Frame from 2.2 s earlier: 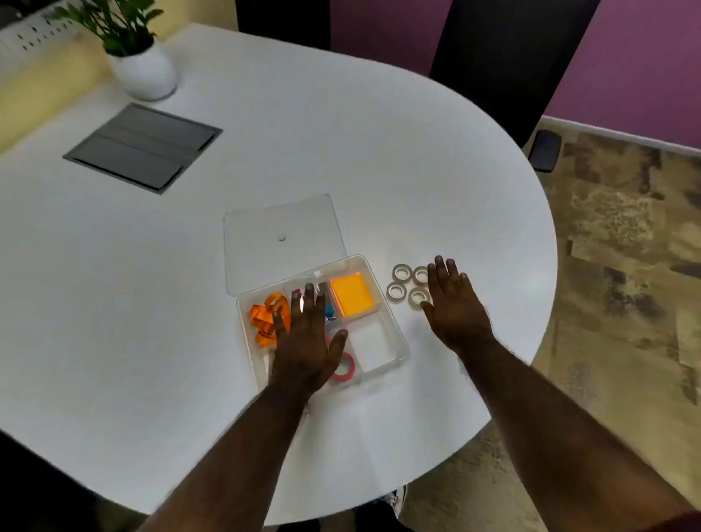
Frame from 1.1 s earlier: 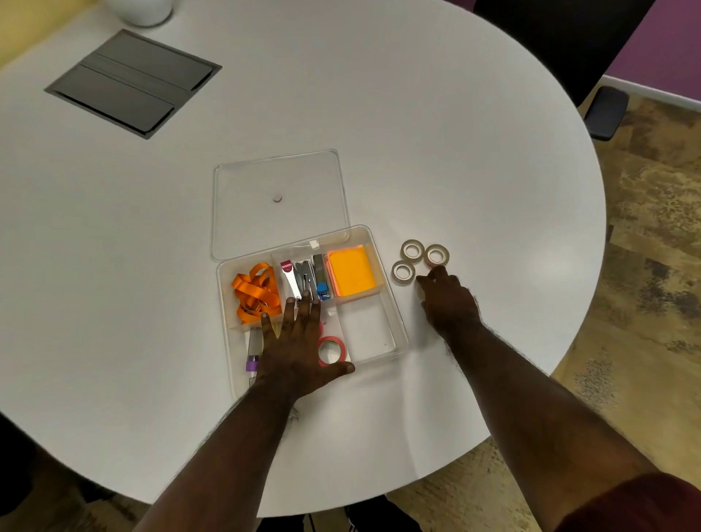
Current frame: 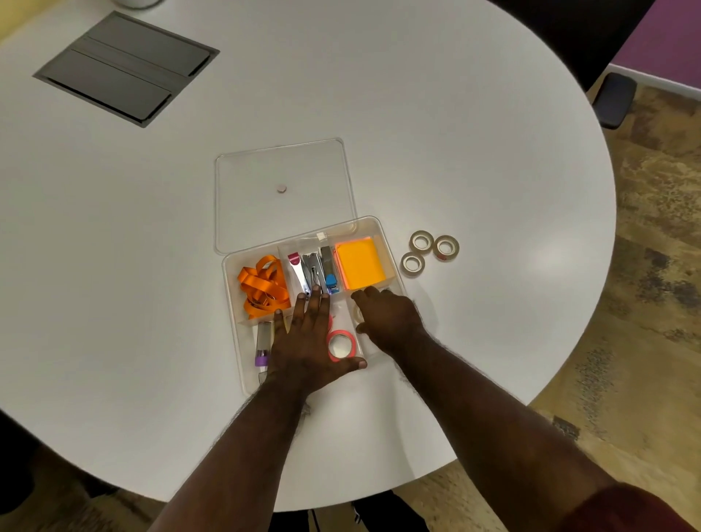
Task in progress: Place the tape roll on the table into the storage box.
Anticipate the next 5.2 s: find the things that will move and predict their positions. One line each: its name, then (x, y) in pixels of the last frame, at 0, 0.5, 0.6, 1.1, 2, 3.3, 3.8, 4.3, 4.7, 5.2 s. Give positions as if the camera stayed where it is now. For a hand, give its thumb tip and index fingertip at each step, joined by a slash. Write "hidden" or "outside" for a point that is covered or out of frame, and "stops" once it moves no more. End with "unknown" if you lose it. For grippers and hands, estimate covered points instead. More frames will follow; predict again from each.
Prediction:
small clear tape roll: (412, 263) (412, 263) (411, 264) (414, 277) hidden (381, 332) stops
small clear tape roll: (446, 247) (446, 247) (446, 247) (446, 247) (446, 247) (446, 244) (380, 305) (381, 302) stops
right hand: (359, 326)/(358, 296) (426, 280)/(416, 257) (422, 284)/(413, 261) (416, 289)/(423, 281) (371, 341)/(376, 317) (440, 256)/(443, 237) (381, 320)/(377, 293) (378, 314)/(377, 291) (430, 264)/(429, 246) (423, 262)/(417, 236)

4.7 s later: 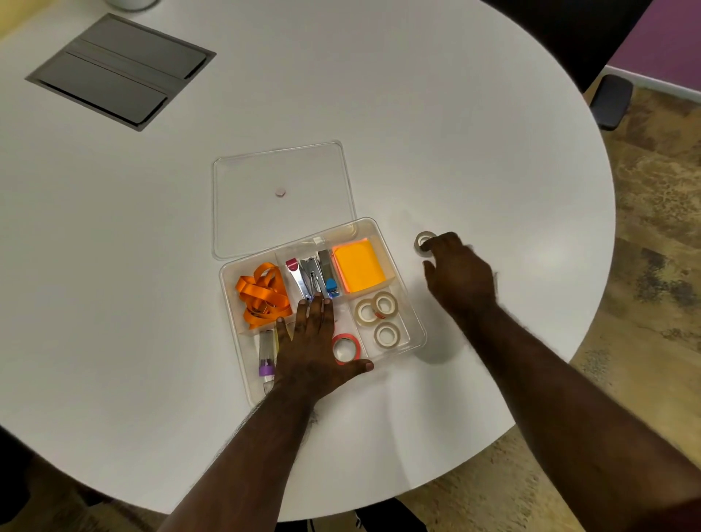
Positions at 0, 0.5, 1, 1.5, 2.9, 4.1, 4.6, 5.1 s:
small clear tape roll: (425, 242) (420, 249) (415, 255) hidden hidden hidden hidden hidden
right hand: (431, 268)/(430, 250) (424, 265)/(418, 239) (405, 272)/(406, 241) (363, 328)/(362, 307) (389, 314)/(389, 309) (388, 327)/(396, 326) (396, 325)/(397, 324) (388, 315)/(390, 307)

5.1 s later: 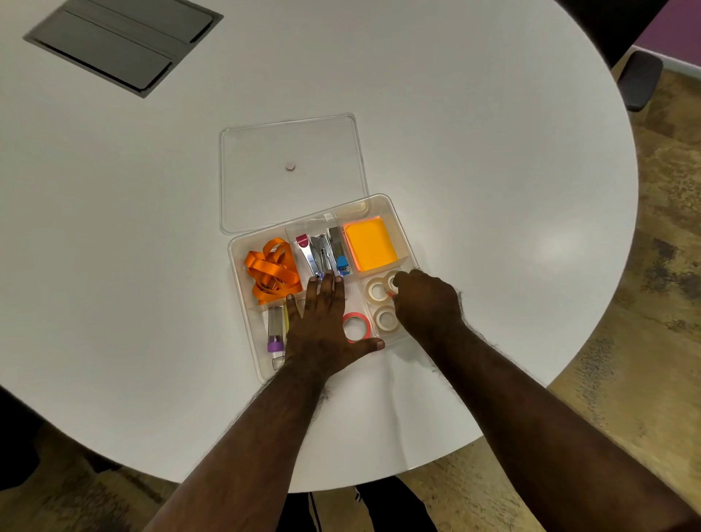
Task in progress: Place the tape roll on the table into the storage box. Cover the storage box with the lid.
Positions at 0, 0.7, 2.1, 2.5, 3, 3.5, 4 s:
small clear tape roll: (394, 283) (394, 284) (376, 286) stops
left hand: (382, 339)/(339, 273) (382, 339)/(339, 274) (383, 340)/(340, 274) (383, 340)/(339, 274) (379, 332)/(340, 274) (295, 252)/(272, 217) (221, 219)/(216, 210)
right hand: (400, 294)/(402, 287) (402, 299)/(406, 299) (391, 290)/(394, 273) (394, 288)/(395, 274) (411, 250)/(403, 236) (366, 209)/(370, 188) (351, 183)/(371, 184)

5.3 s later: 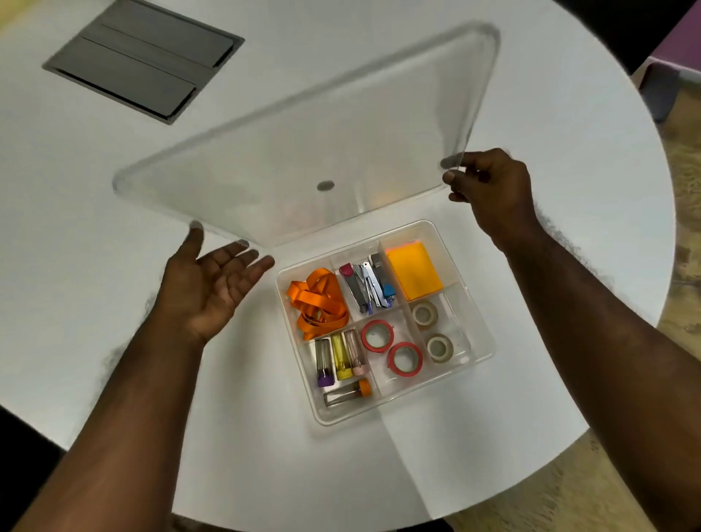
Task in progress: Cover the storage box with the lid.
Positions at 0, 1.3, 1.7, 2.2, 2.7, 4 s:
clear plastic lid: (325, 159) (380, 316) (381, 316) (380, 315) (381, 315) (412, 327)
clear compartment storage box: (379, 317) (379, 317) (379, 317) (379, 317) (381, 321) (409, 330)
left hand: (205, 229)/(249, 246) (301, 332)/(283, 314) (300, 335)/(292, 325) (299, 331)/(290, 321) (299, 332)/(293, 327) (323, 392)/(325, 386)
right hand: (450, 176)/(448, 164) (443, 255)/(445, 254) (441, 256)/(442, 258) (419, 211)/(435, 242) (440, 241)/(433, 256) (502, 395)/(501, 380)

